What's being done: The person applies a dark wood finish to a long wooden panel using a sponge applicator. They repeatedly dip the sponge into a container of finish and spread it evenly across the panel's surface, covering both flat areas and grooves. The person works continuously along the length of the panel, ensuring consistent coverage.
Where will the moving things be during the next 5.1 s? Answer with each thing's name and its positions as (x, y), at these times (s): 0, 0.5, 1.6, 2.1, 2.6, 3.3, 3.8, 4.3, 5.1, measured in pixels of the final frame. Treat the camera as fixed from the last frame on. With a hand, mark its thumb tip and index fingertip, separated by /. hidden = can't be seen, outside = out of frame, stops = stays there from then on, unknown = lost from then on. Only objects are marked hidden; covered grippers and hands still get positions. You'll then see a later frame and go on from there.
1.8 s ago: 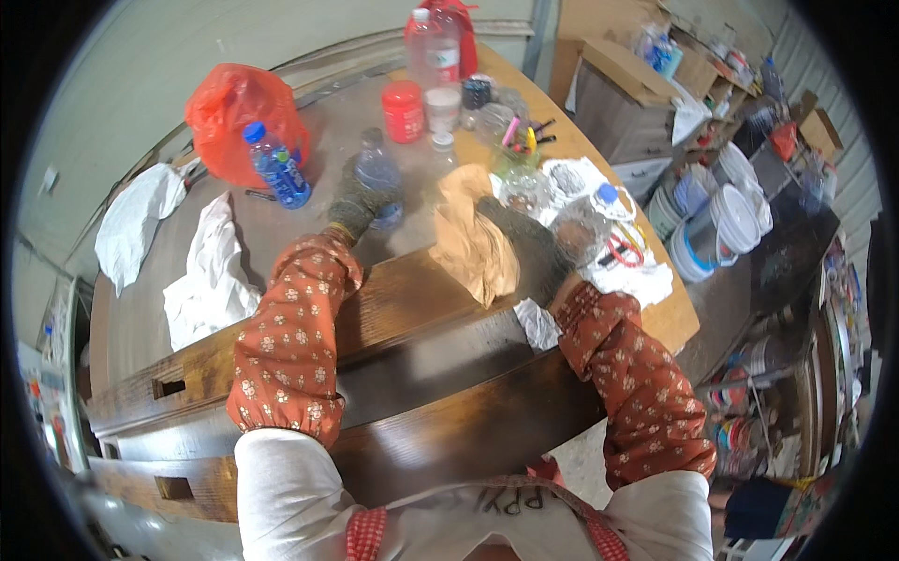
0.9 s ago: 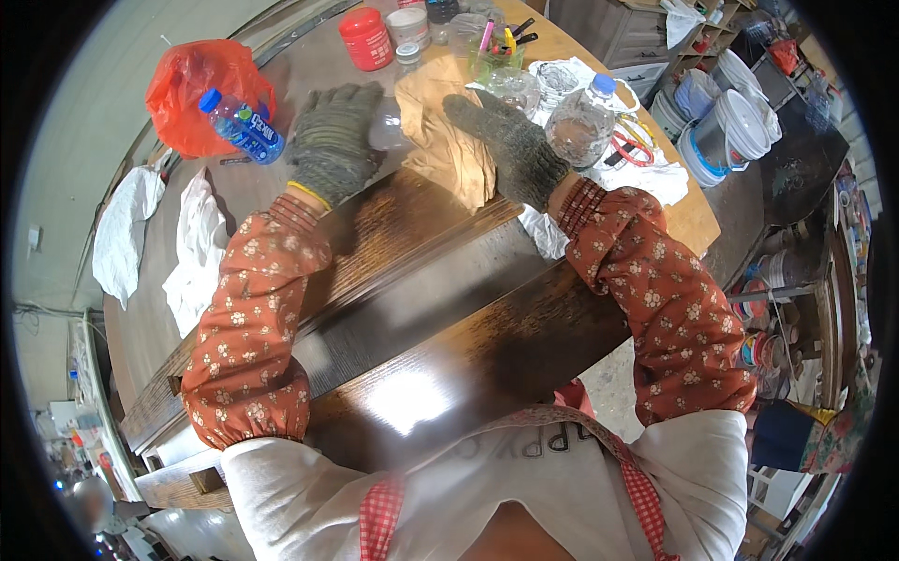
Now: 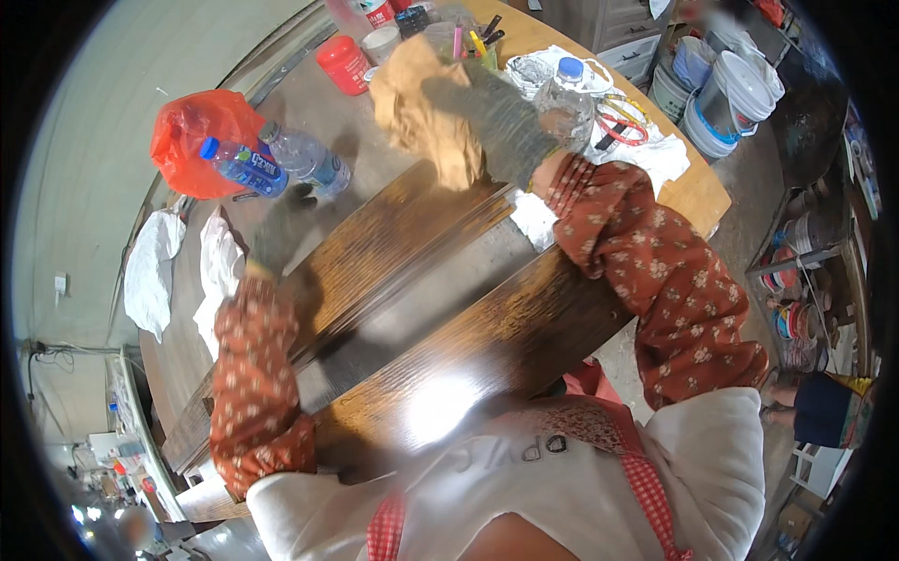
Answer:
crumpled tan cloth: (426, 112) (425, 187) (562, 216) (584, 268) (531, 279) (530, 324) (500, 303) (491, 301) hidden
yellow sponge with brown-stained face: hidden hidden hidden (557, 145) (557, 145) (504, 153) (619, 203) (628, 235) (620, 187)
left hand: (326, 223)/(318, 185) (356, 315)/(339, 236) (354, 313)/(326, 231) (511, 400)/(501, 296) (531, 379)/(500, 287) (539, 375)/(513, 306) (521, 352)/(476, 285) (512, 340)/(470, 289) (515, 250)/(490, 159)
right hand: (430, 83)/(426, 73) (446, 258)/(422, 248) (587, 240)/(555, 186) (610, 270)/(593, 234) (578, 296)/(539, 215) (515, 178)/(514, 147) (621, 239)/(625, 184) (626, 285)/(630, 230) (623, 186)/(597, 156)

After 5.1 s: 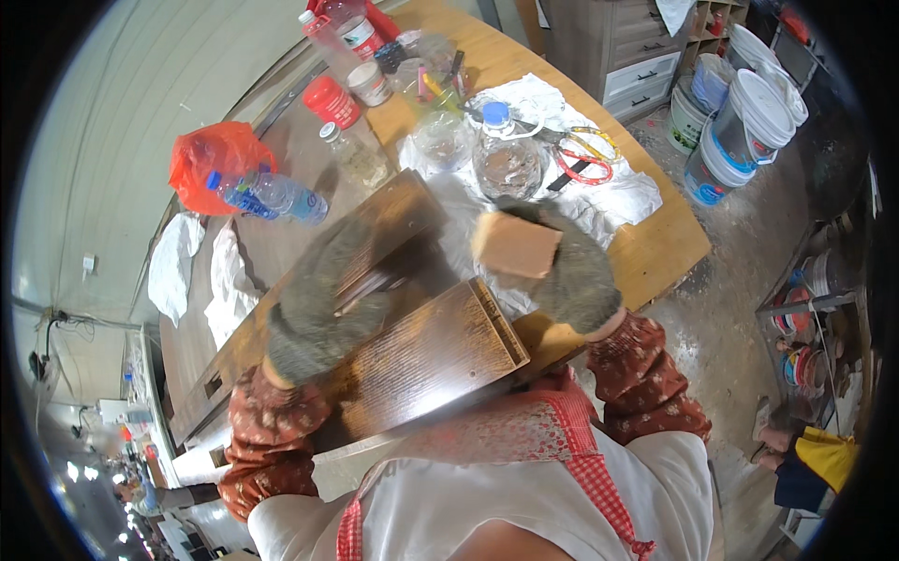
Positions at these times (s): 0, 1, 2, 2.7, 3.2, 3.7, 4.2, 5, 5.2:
yellow sponge with brown-stained face: (515, 245) (385, 244) (412, 249) (470, 222) (504, 218) (501, 206) (495, 178) (441, 163) (443, 172)
clear plastic jug with blue cap and white handle: (506, 154) (506, 40) (517, 71) stops
narrow metal scraper blade: hidden (455, 113) hidden (506, 163) (501, 160) (514, 148) (531, 132) (502, 141) (494, 144)
left hand: (394, 306)/(371, 231) (398, 275)/(378, 234) (421, 288)/(393, 238) (466, 258)/(452, 211) (494, 247)/(479, 209) (500, 237)/(479, 201) (510, 199)/(497, 171) (452, 196)/(433, 161) (456, 201)/(431, 162)
right hand: (516, 244)/(499, 212) (518, 16)/outside (474, 104)/(477, 97) (520, 150)/(516, 146) (509, 165)/(509, 159) (514, 155)/(520, 149) (544, 138)/(532, 124) (500, 184)/(484, 145) (480, 232)/(470, 178)

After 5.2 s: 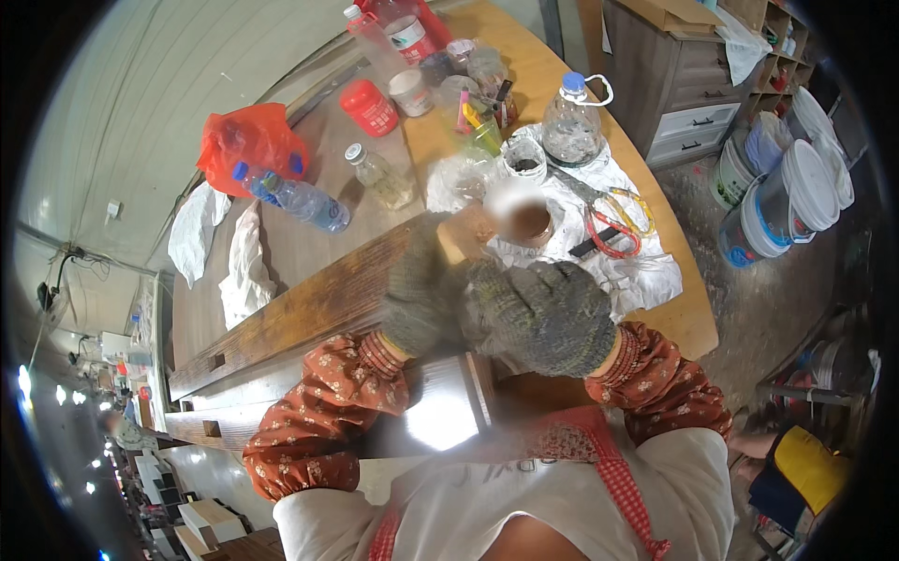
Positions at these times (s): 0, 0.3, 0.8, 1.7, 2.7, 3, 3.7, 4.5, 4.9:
narrow metal scraper blade: (520, 225) (504, 230) (503, 230) (501, 230) (488, 252) (484, 259) (537, 210) (519, 201) hidden
left hand: (473, 266)/(456, 218) (475, 272)/(457, 215) (464, 261)/(443, 214) (462, 263)/(441, 210) (456, 268)/(434, 217) stops
right hand: (485, 315)/(486, 263) (544, 228)/(531, 216) (527, 281)/(517, 245) (554, 218)/(535, 226) (487, 322)/(471, 287) (527, 271)/(521, 262) (568, 225)/(561, 210) (553, 201)/(539, 200) (540, 153)/(537, 147)

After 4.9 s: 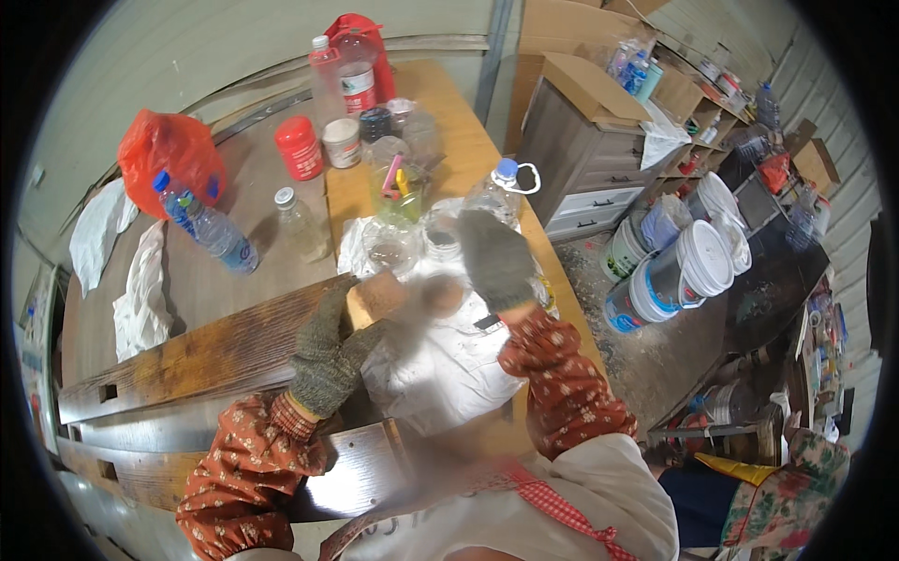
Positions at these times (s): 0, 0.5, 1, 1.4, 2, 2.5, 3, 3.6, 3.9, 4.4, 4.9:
yellow sponge with brown-stained face: (377, 299) (373, 296) (367, 294) (353, 287) (345, 282) (348, 282) (420, 322) (542, 357) (471, 420) (409, 399) (429, 447)
clear plastic jug with blue cap and white handle: (496, 194) (485, 216) (489, 208) (506, 198) (450, 289) (446, 298) (456, 286) stops
left hand: (376, 329)/(357, 286) (372, 329)/(356, 288) (371, 329)/(347, 286) (362, 321)/(337, 275) (360, 316)/(335, 268) (361, 313)/(336, 266) (424, 367)/(409, 317) (332, 525)/(333, 440) (326, 513)/(323, 446) (334, 513)/(330, 441) (333, 497)/(328, 440)
right hand: (462, 231)/(459, 224) (480, 174)/(489, 153) (496, 175)/(503, 152) (503, 171)/(505, 147) (449, 258)/(443, 218) (437, 276)/(431, 240) (435, 361)/(427, 292) (546, 379)/(554, 314) (465, 433)/(496, 374) (400, 408)/(410, 354) (422, 458)/(440, 412)

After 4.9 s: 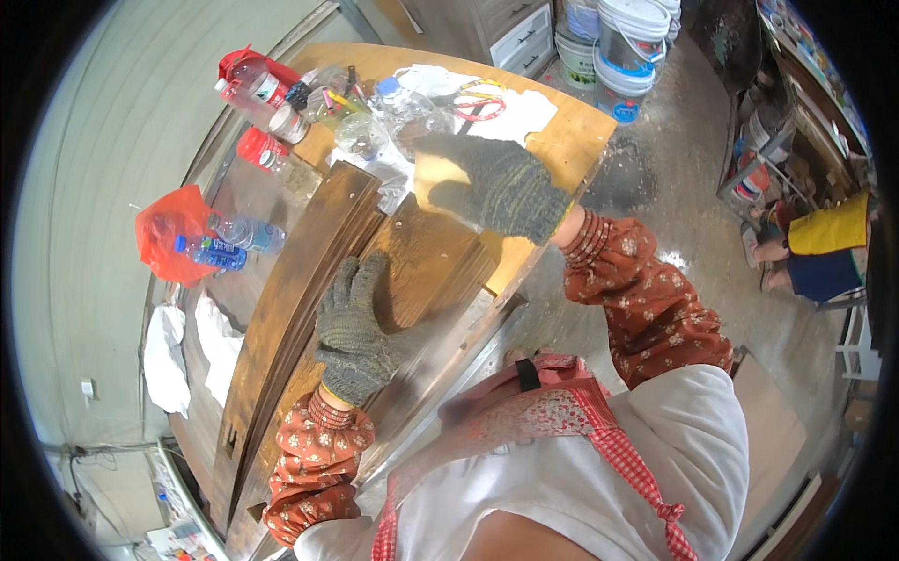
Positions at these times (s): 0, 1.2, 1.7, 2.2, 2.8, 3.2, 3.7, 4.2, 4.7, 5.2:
yellow sponge with brown-stained face: (441, 182) (496, 224) (414, 339) (416, 334) (500, 248) (375, 379) (272, 522) (317, 458) (266, 535) outside
left hand: (423, 327)/(379, 258) (424, 321)/(379, 248) (351, 441)/(312, 381) (349, 438)/(308, 379) (308, 474)/(271, 439) (293, 496)/(263, 470) (260, 527)/(243, 512) (253, 534)/(240, 524) (257, 545)/(245, 536) (249, 557)/(239, 551)
right hand: (441, 192)/(427, 148) (487, 239)/(508, 185) (405, 355)/(406, 313) (408, 349)/(415, 303) (485, 256)/(512, 202) (368, 387)/(365, 351) (291, 524)/(261, 512) (312, 463)/(305, 440) (273, 535)/(253, 529) outside/(245, 554)

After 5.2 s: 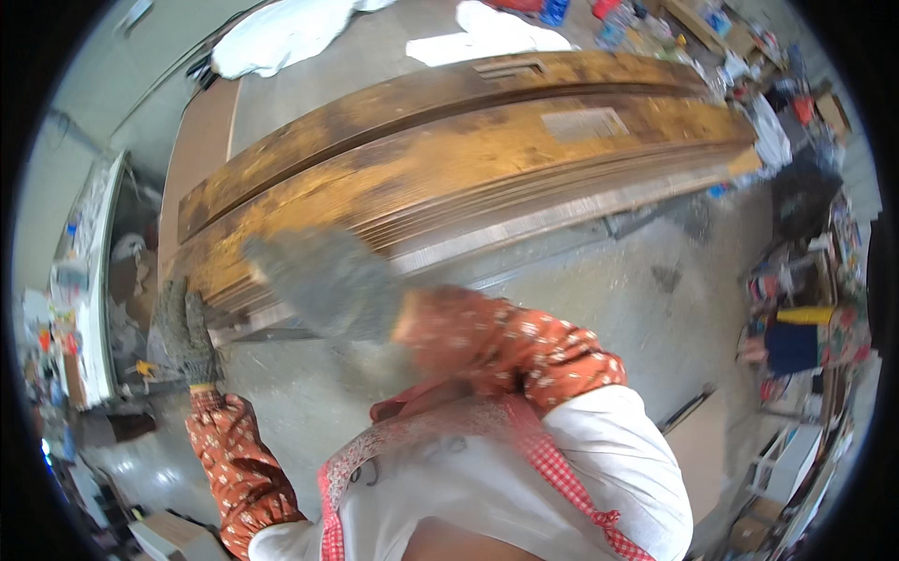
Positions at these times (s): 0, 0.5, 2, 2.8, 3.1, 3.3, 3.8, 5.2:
yellow sponge with brown-stained face: (258, 268) (418, 200) (180, 205) (150, 268) (152, 263) (151, 245) (249, 180) (169, 233)
left hand: (191, 301)/(179, 281) (173, 308)/(168, 296) (253, 270)/(254, 221) (243, 297)/(226, 263) (246, 303)/(233, 263) (250, 306)/(236, 264) (197, 330)/(177, 301) (181, 302)/(186, 285)
right hand: (284, 286)/(266, 239) (410, 211)/(431, 153) (184, 214)/(159, 167) (153, 274)/(140, 264) (154, 269)/(141, 251) (146, 252)/(141, 228) (244, 189)/(240, 146) (163, 242)/(173, 213)

